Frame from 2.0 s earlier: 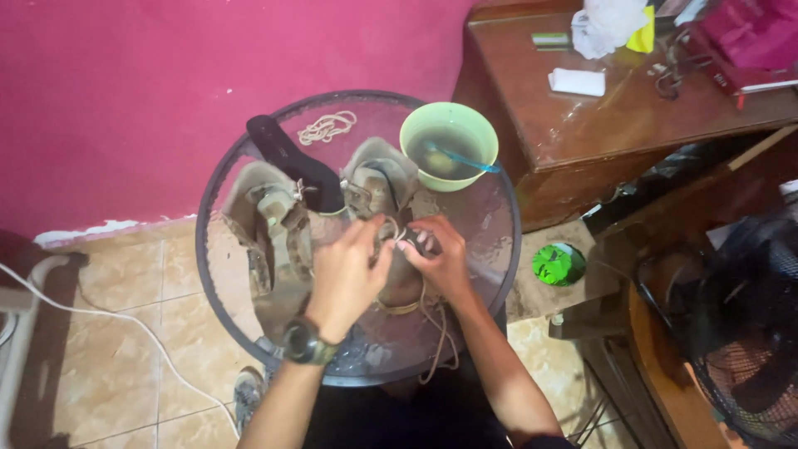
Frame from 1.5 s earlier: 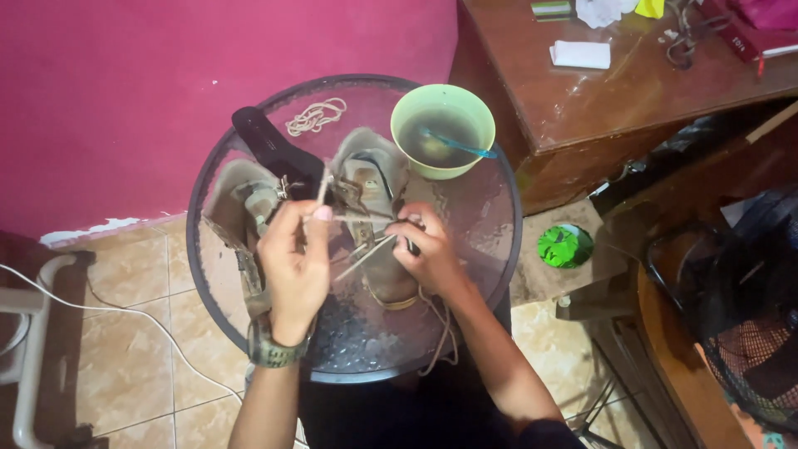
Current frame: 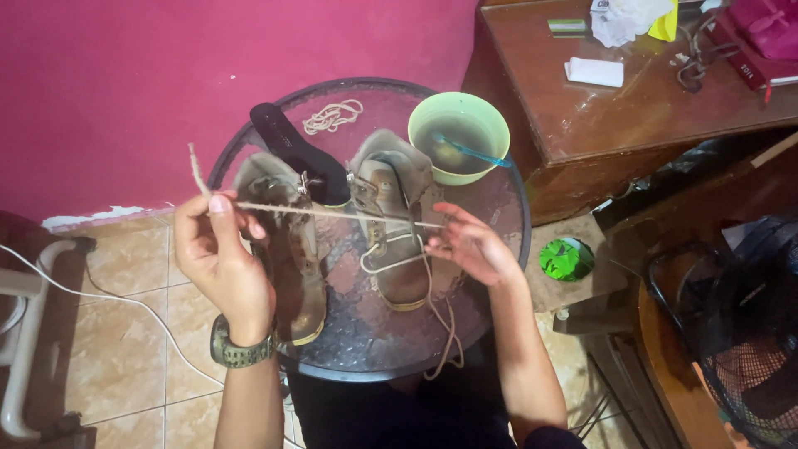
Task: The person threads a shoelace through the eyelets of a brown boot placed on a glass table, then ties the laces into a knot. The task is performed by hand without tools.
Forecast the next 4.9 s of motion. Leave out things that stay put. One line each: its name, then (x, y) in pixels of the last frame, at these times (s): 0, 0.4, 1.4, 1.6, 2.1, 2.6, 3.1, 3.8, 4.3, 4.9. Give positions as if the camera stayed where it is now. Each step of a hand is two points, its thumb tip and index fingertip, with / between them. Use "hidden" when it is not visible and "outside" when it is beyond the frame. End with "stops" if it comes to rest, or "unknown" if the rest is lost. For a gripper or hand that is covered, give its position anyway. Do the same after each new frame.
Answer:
beige shoelace: (387, 224) (393, 226) (391, 229) (392, 231) (403, 237) (398, 232) (396, 233) (386, 239) (386, 237) (396, 234)
left hand: (211, 195)/(227, 192) (182, 203)/(193, 201) (228, 229)/(222, 224) (351, 246)/(355, 250) (393, 228)/(393, 228) (375, 235)/(370, 241) (374, 237)/(365, 247) (358, 301)/(361, 280) (391, 288)/(383, 272) (435, 344)/(426, 340)
right hand: (452, 226)/(433, 206) (481, 205)/(462, 194) (420, 244)/(418, 236) (423, 237)/(418, 230) (409, 236)/(414, 213) (417, 234)/(420, 220) (409, 236)/(415, 218) (433, 317)/(428, 300) (430, 366)/(438, 372) (442, 315)/(456, 310)

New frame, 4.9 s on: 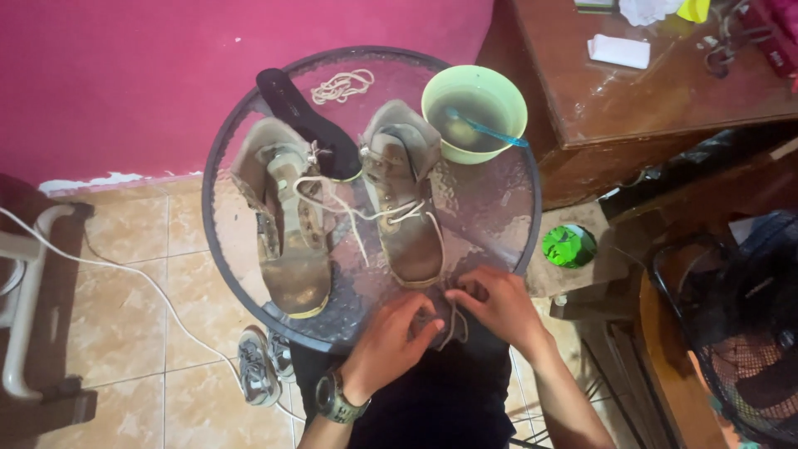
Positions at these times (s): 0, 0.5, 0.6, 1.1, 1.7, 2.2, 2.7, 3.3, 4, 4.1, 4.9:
beige shoelace: (404, 212) (404, 213) (406, 213) (412, 213) (398, 222) (397, 188) (403, 158) (398, 195) (401, 188) (399, 187) (402, 211)
left hand: (441, 325)/(432, 320) (403, 241)/(382, 210) (399, 238)/(387, 217) (414, 238)/(407, 219) (394, 239)/(390, 239) (343, 159)/(350, 146) (366, 54)/(357, 57) (386, 187)/(378, 185) (403, 218)/(405, 201) (396, 216)/(399, 206) (389, 224)/(396, 221)
right hand: (447, 296)/(461, 291) (475, 266)/(475, 253) (480, 254)/(480, 241) (428, 214)/(426, 208) (405, 206)/(402, 199) (410, 213)/(409, 206) (406, 213)/(402, 206) (403, 205)/(401, 198) (403, 212)/(400, 208) (403, 208)/(398, 206) (338, 76)/(328, 83)

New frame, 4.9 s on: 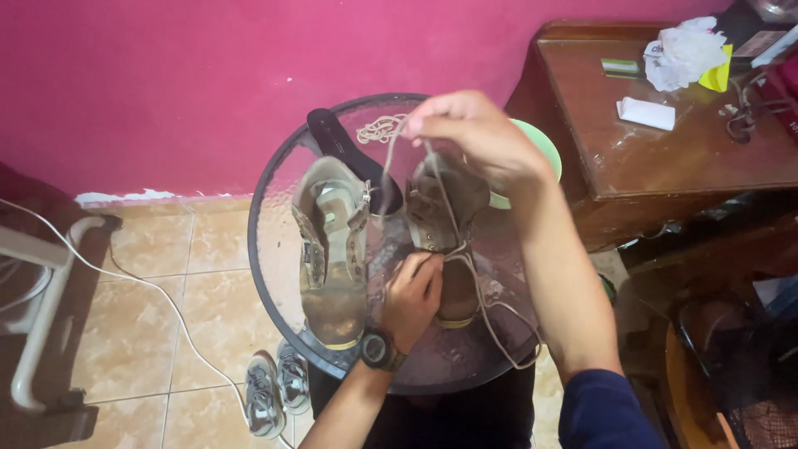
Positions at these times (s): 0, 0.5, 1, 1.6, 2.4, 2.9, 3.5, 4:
beige shoelace: (456, 252) (470, 251) (470, 264) (457, 254) (436, 256) (436, 259) (439, 256) (453, 256)
left hand: (438, 262)/(444, 260) (440, 264)/(445, 259) (448, 260)/(452, 256) (445, 257)/(451, 253) (433, 256)/(427, 247) (428, 259)/(429, 247) (433, 252)/(435, 248) (409, 246)/(410, 247)
right hand: (416, 128)/(404, 133) (795, 49)/(739, 54) (544, 245)/(536, 244) (455, 259)/(451, 251) (446, 253)/(445, 249) (443, 251)/(444, 256) (444, 251)/(436, 245) (453, 268)/(449, 241)

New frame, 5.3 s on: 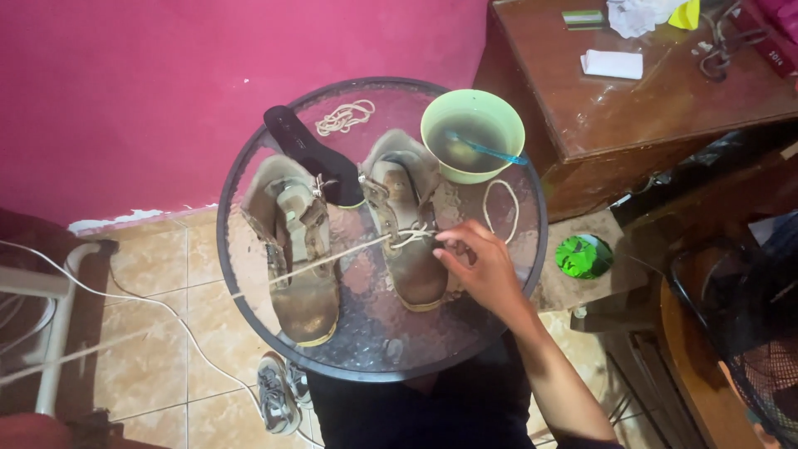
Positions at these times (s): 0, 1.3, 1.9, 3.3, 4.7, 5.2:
right hand: (437, 252)/(438, 238) (451, 225)/(451, 220) (461, 209)/(462, 204) (442, 224)/(441, 230) (483, 204)/(486, 199) (483, 192)/(483, 195)

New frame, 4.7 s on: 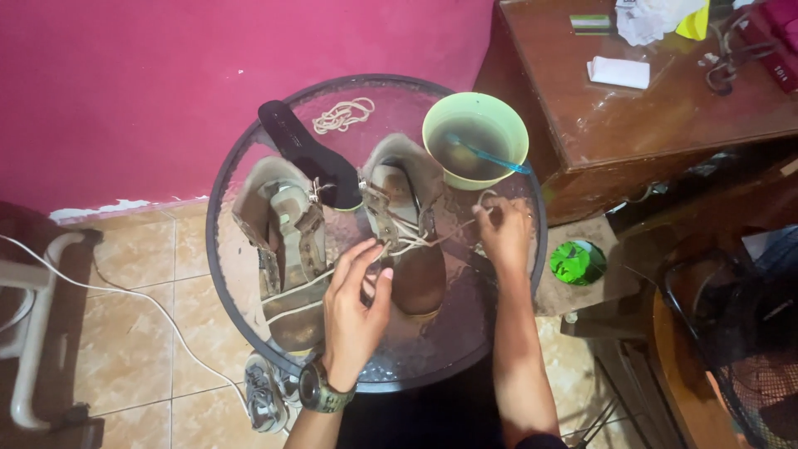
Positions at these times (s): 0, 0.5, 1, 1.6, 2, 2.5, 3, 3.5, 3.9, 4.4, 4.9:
beige shoelace: (414, 243) (410, 244) (408, 245) (408, 249) (407, 251) (408, 248) (408, 252) (394, 248) (410, 244) stops
left hand: (384, 272)/(384, 250) (409, 288)/(407, 278) (428, 298)/(419, 270) (394, 288)/(381, 262) (390, 290)/(385, 271) (336, 295)/(343, 288) (169, 295)/(172, 292) (374, 240)/(377, 237) (383, 235)/(386, 233) (384, 238)/(387, 237) (381, 234)/(380, 238)
right hand: (480, 210)/(484, 205) (482, 198)/(481, 202) (449, 260)/(452, 257) (402, 294)/(403, 285) (387, 311)/(384, 298) (407, 306)/(406, 291) (436, 294)/(428, 284) (405, 242)/(398, 234) (425, 227)/(420, 219) stops

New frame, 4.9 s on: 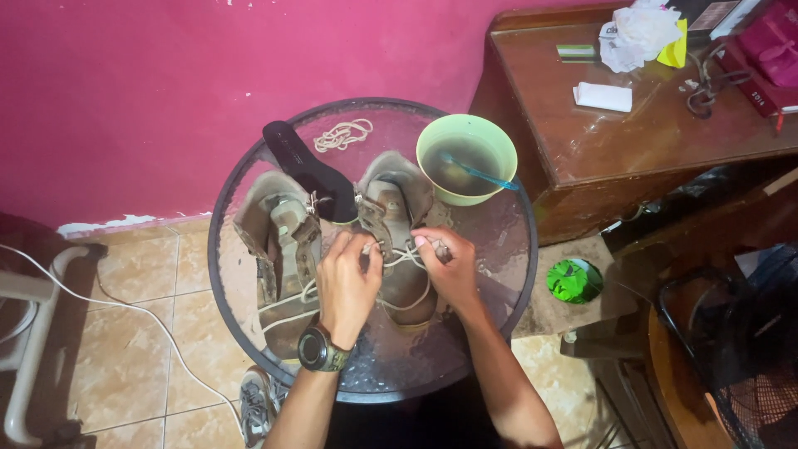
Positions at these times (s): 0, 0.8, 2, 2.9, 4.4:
left hand: (374, 245)/(373, 248) (382, 246)/(383, 249) (388, 252)/(380, 231) (348, 251)/(342, 221) (388, 261)/(392, 238)
right hand: (417, 240)/(412, 232) (404, 246)/(398, 230) (406, 237)/(404, 232) (604, 199)/(604, 193) (702, 273)/(702, 269)

